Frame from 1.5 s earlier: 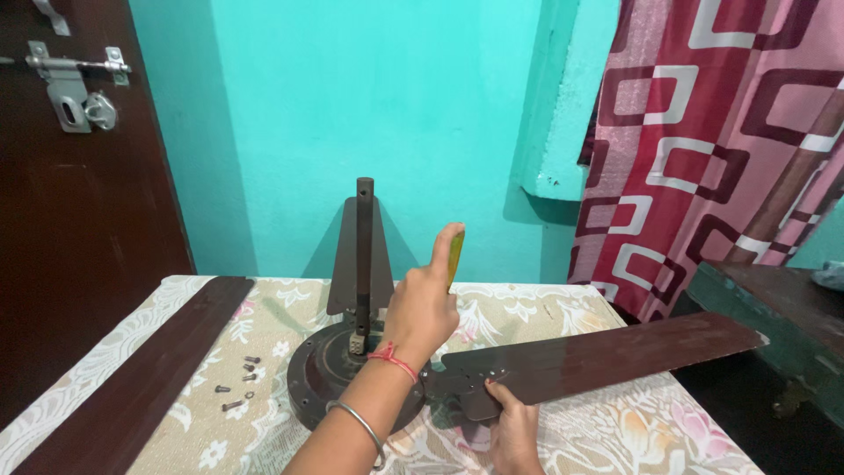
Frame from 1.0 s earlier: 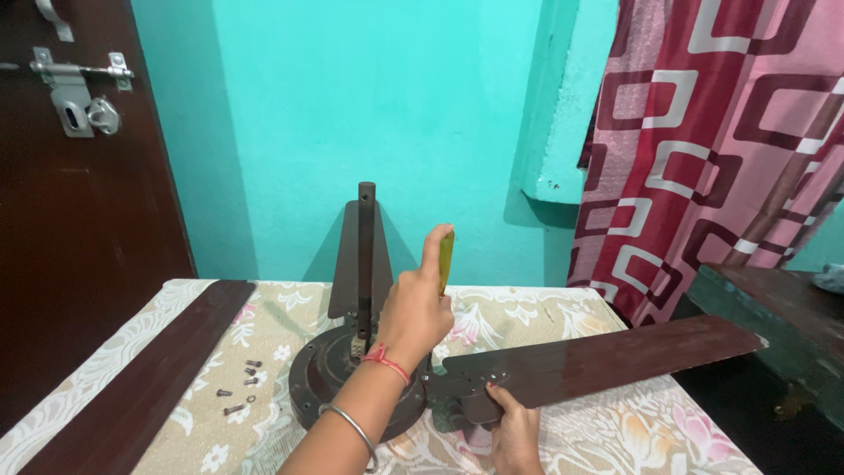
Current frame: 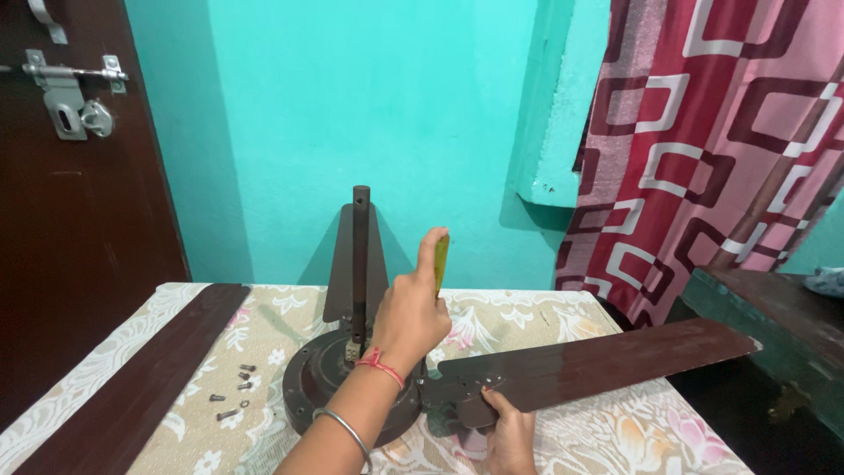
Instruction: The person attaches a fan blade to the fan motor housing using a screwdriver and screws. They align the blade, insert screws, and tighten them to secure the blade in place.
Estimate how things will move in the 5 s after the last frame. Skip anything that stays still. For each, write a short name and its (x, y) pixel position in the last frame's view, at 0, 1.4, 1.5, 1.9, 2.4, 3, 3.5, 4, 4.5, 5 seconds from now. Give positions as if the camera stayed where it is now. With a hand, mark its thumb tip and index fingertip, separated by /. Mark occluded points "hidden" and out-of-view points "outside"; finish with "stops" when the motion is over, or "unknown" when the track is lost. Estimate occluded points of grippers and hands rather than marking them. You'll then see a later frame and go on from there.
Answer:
yellow-handled screwdriver: (438, 280) (424, 364) (420, 358) (342, 357) (225, 378) (246, 438) (236, 453) (224, 469) stops
brown fan blade: (593, 367) (592, 368) (593, 370) (588, 369) (570, 370) (563, 364) (515, 353) (447, 313) (385, 263) (122, 293)
left hand: (437, 301)/(437, 226) (420, 375)/(416, 365) (423, 370)/(413, 362) (358, 373)/(354, 365) (238, 390)/(227, 388) (266, 412)/(256, 406) (326, 353)/(325, 355) (401, 382)/(394, 358) (305, 330)/(300, 301) (25, 327)/(21, 313)
right hand: (487, 392)/(498, 376) (487, 393)/(502, 375) (488, 393)/(501, 377) (489, 392)/(500, 378) (487, 395)/(491, 382) (493, 397)/(488, 390) (474, 403)/(479, 385) (420, 420)/(423, 400) (362, 380)/(379, 327) (110, 387)/(171, 313)

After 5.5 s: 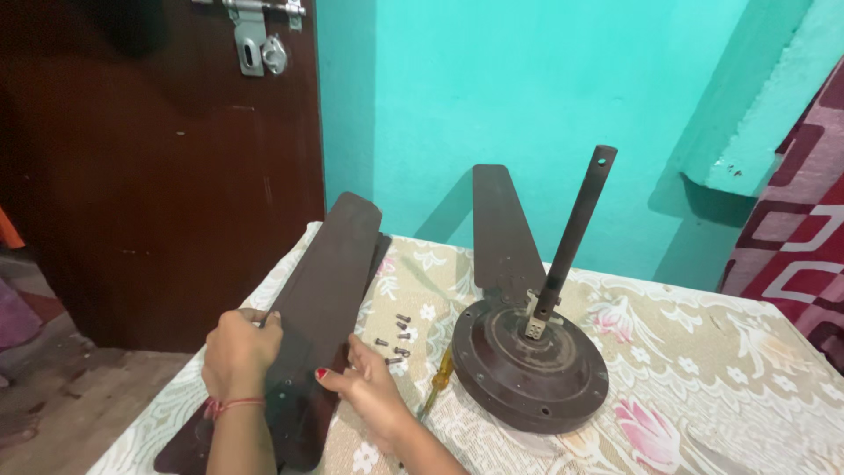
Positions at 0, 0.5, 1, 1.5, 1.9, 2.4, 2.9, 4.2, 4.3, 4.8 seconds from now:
yellow-handled screwdriver: (433, 393) (433, 393) (433, 393) (433, 393) (433, 393) (433, 393) (433, 393) (433, 393) (433, 393) (412, 361)
brown fan blade: (314, 323) (345, 311) stops
fan motor housing with rod and one blade: (530, 356) (530, 356) (541, 354) (549, 355) (552, 356) (547, 355) (557, 355) (544, 350) (548, 350) (540, 350)
left hand: (273, 317)/(262, 318) (353, 297)/(340, 289) (495, 324)/(471, 302) (529, 338)/(485, 315) (513, 339)/(467, 320) (505, 328)/(465, 324) (489, 342)/(461, 333) (447, 349)/(447, 331) (444, 353)/(444, 342) (452, 366)/(447, 357)
right hand: (321, 371)/(356, 337) (406, 377)/(401, 328) (597, 345)/(603, 319) (609, 356)/(593, 339) (613, 356)/(596, 339) (611, 369)/(599, 349) (612, 355)/(588, 347) (610, 370)/(594, 364) (609, 369)/(589, 362) (599, 372)/(602, 369)

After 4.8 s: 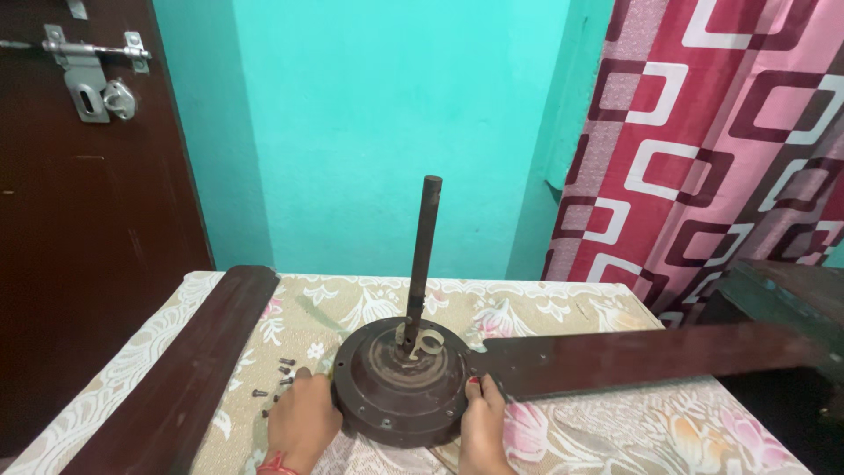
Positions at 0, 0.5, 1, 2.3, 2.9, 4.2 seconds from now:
yellow-handled screwdriver: (268, 414) (292, 331) (426, 302) (482, 322) stops
fan motor housing with rod and one blade: (405, 373) (408, 379) (428, 380) stops
left hand: (326, 407)/(321, 399) (299, 332)/(285, 323) (425, 317)/(398, 268) (475, 345)/(461, 255) (481, 344)/(471, 257) (480, 344)/(478, 258)
right hand: (474, 381)/(481, 376) (474, 380)/(478, 376) (459, 389)/(456, 366) (453, 412)/(480, 383) (449, 422)/(472, 377) (446, 421)/(476, 380)

